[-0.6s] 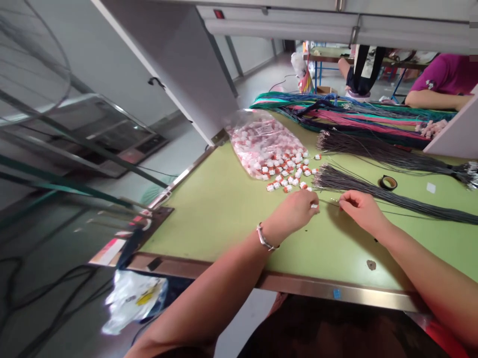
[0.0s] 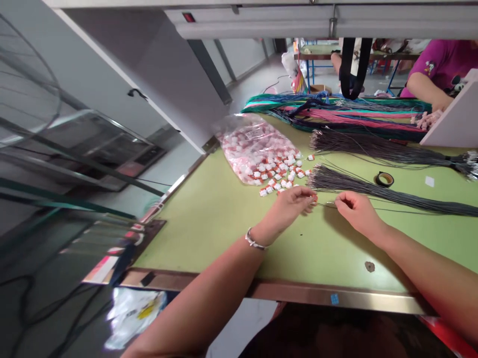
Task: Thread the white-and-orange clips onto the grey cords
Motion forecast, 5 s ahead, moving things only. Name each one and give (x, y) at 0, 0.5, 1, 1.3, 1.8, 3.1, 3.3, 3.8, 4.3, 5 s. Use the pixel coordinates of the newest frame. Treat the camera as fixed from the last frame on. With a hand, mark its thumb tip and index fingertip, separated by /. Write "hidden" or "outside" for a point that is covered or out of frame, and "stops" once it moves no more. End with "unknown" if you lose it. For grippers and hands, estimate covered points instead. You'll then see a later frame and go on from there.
white-and-orange clip: (314, 200) (323, 206) (323, 210) (322, 208) (325, 213) (326, 244) (319, 241) stops
white-and-orange clip: hidden hidden hidden hidden hidden hidden (299, 194) (302, 191) (311, 199) (315, 205)
grey cord: (396, 211) (396, 211) (395, 212) (396, 211) (397, 211) (387, 215) (373, 220) (339, 232) stops
left hand: (316, 199)/(315, 199) (325, 208)/(324, 203) (325, 212)/(325, 208) (323, 210)/(324, 206) (329, 216)/(328, 212) (324, 243)/(327, 241) (304, 194)/(302, 199) (307, 197)/(307, 190) (311, 199)/(314, 197) (316, 202)/(317, 202)
right hand: (337, 204)/(338, 211) (335, 204)/(337, 212) (334, 209)/(335, 214) (333, 209)/(334, 215) (333, 212)/(334, 217) (322, 204)/(322, 203) (317, 205)/(318, 207) (322, 203)/(324, 206) (324, 201)/(325, 208) (325, 207)/(327, 212)

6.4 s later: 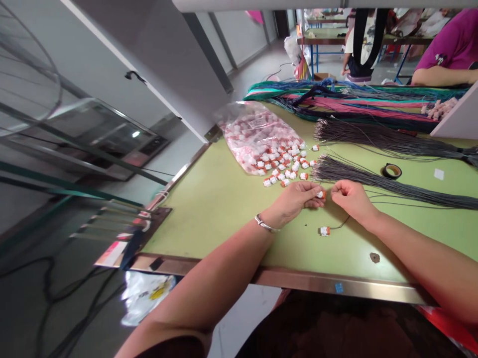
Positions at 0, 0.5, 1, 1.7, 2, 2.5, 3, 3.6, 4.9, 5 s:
white-and-orange clip: (320, 195) (322, 193) (322, 194) (324, 193) (323, 194) (321, 203) (320, 240) stops
white-and-orange clip: hidden hidden hidden hidden hidden hidden hidden (314, 186) (323, 192) (323, 191)
grey cord: (392, 201) (389, 199) (393, 201) (393, 200) (394, 201) (393, 201) (345, 232) stops
left hand: (325, 189)/(324, 195) (325, 189)/(325, 191) (328, 195)/(327, 193) (328, 196)/(328, 193) (327, 196)/(327, 193) (325, 207)/(326, 206) (304, 179)/(309, 176) (314, 183)/(318, 177) (326, 194)/(328, 189) (325, 194)/(327, 189)
right hand: (333, 196)/(334, 198) (334, 196)/(335, 195) (333, 196)/(333, 197) (333, 195)/(333, 195) (333, 194)/(334, 195) (335, 197)/(332, 198) (323, 181)/(322, 182) (330, 188)/(328, 189) (335, 196)/(334, 193) (335, 196)/(334, 194)

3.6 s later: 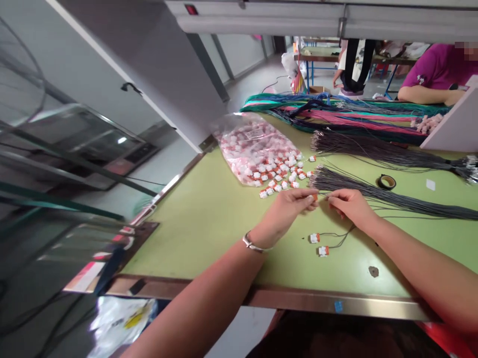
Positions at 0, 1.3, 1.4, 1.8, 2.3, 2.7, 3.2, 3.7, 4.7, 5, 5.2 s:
white-and-orange clip: (313, 198) (323, 204) (323, 203) (323, 203) (325, 211) (329, 278) stops
white-and-orange clip: hidden hidden hidden hidden hidden hidden hidden (293, 190) (314, 201) stops
grey cord: (388, 208) (392, 211) (392, 210) (390, 209) (391, 212) (349, 257) stops
left hand: (313, 195)/(316, 189) (325, 206)/(326, 200) (324, 206)/(325, 200) (326, 205)/(326, 201) (327, 214)/(329, 213) (313, 205)/(317, 204) (282, 184)/(285, 185) (297, 195)/(299, 191) (313, 202)/(314, 197) (315, 203)/(315, 198) (319, 204)/(317, 200)
right hand: (328, 199)/(326, 200) (333, 207)/(333, 205) (334, 208)/(333, 206) (333, 205)/(332, 206) (330, 210)/(331, 211) (324, 201)/(325, 201) (327, 195)/(327, 194) (324, 198)/(325, 202) (327, 205)/(328, 209) stops

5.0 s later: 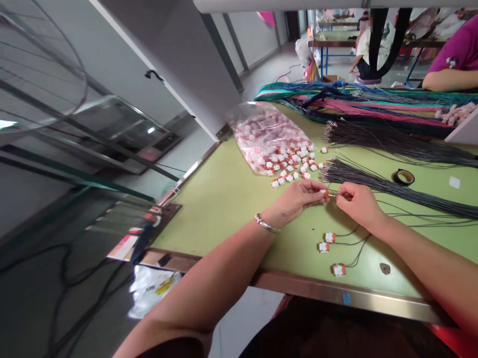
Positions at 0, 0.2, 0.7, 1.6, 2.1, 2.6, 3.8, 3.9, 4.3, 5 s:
white-and-orange clip: (325, 195) (326, 195) (332, 198) (333, 196) (321, 231) stops
grey cord: (396, 207) (397, 206) (399, 205) (400, 206) (351, 233) stops
left hand: (326, 195)/(326, 190) (330, 196)/(328, 192) (335, 197)/(332, 194) (333, 196)/(330, 193) (326, 214)/(326, 213) (306, 182)/(311, 182) (329, 195)/(331, 194) (330, 194)/(331, 193) (335, 193)/(330, 199) (337, 191)/(331, 198)
right hand: (340, 199)/(340, 203) (340, 199)/(338, 202) (335, 201)/(335, 204) (336, 201)/(338, 202) (337, 193)/(337, 193) (338, 194)/(337, 196) (339, 193)/(337, 198) (339, 194)/(337, 199) stops

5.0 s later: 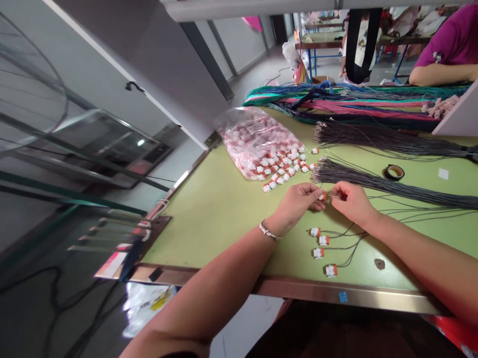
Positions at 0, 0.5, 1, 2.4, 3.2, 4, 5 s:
white-and-orange clip: (322, 197) (325, 199) (323, 242) stops
white-and-orange clip: hidden hidden hidden (318, 191) (322, 194) (325, 200) (328, 232)
grey cord: (392, 201) (390, 200) (345, 242) stops
grey cord: hidden hidden (388, 198) (386, 195) (386, 194) (388, 196) (347, 225)
left hand: (328, 190)/(323, 198) (330, 192)/(325, 199) (301, 184)/(299, 182) (319, 193)/(320, 188) (326, 194)/(322, 193) (329, 200)/(325, 201) (320, 186)/(321, 186)
right hand: (332, 200)/(333, 200) (330, 200)/(332, 201) (326, 199)/(327, 198) (334, 193)/(330, 197) (329, 197)/(329, 202) (330, 198)/(332, 200) (326, 191)/(326, 189)

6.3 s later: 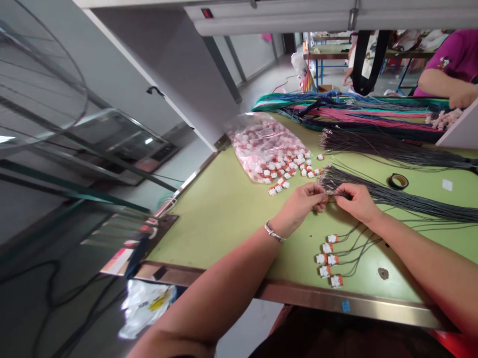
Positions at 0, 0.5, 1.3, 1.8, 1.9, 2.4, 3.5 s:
white-and-orange clip: (325, 197) (322, 195) (327, 201) (328, 200) (329, 201) (331, 200) (335, 235)
grey cord: (391, 203) (391, 203) (390, 203) (392, 204) (392, 204) (392, 205) (346, 224)
left hand: (330, 195)/(325, 197) (323, 190)/(322, 192) (329, 197)/(325, 195) (333, 201)/(328, 199) (334, 201)/(329, 199) (334, 200)/(329, 198) (328, 221)/(332, 225)

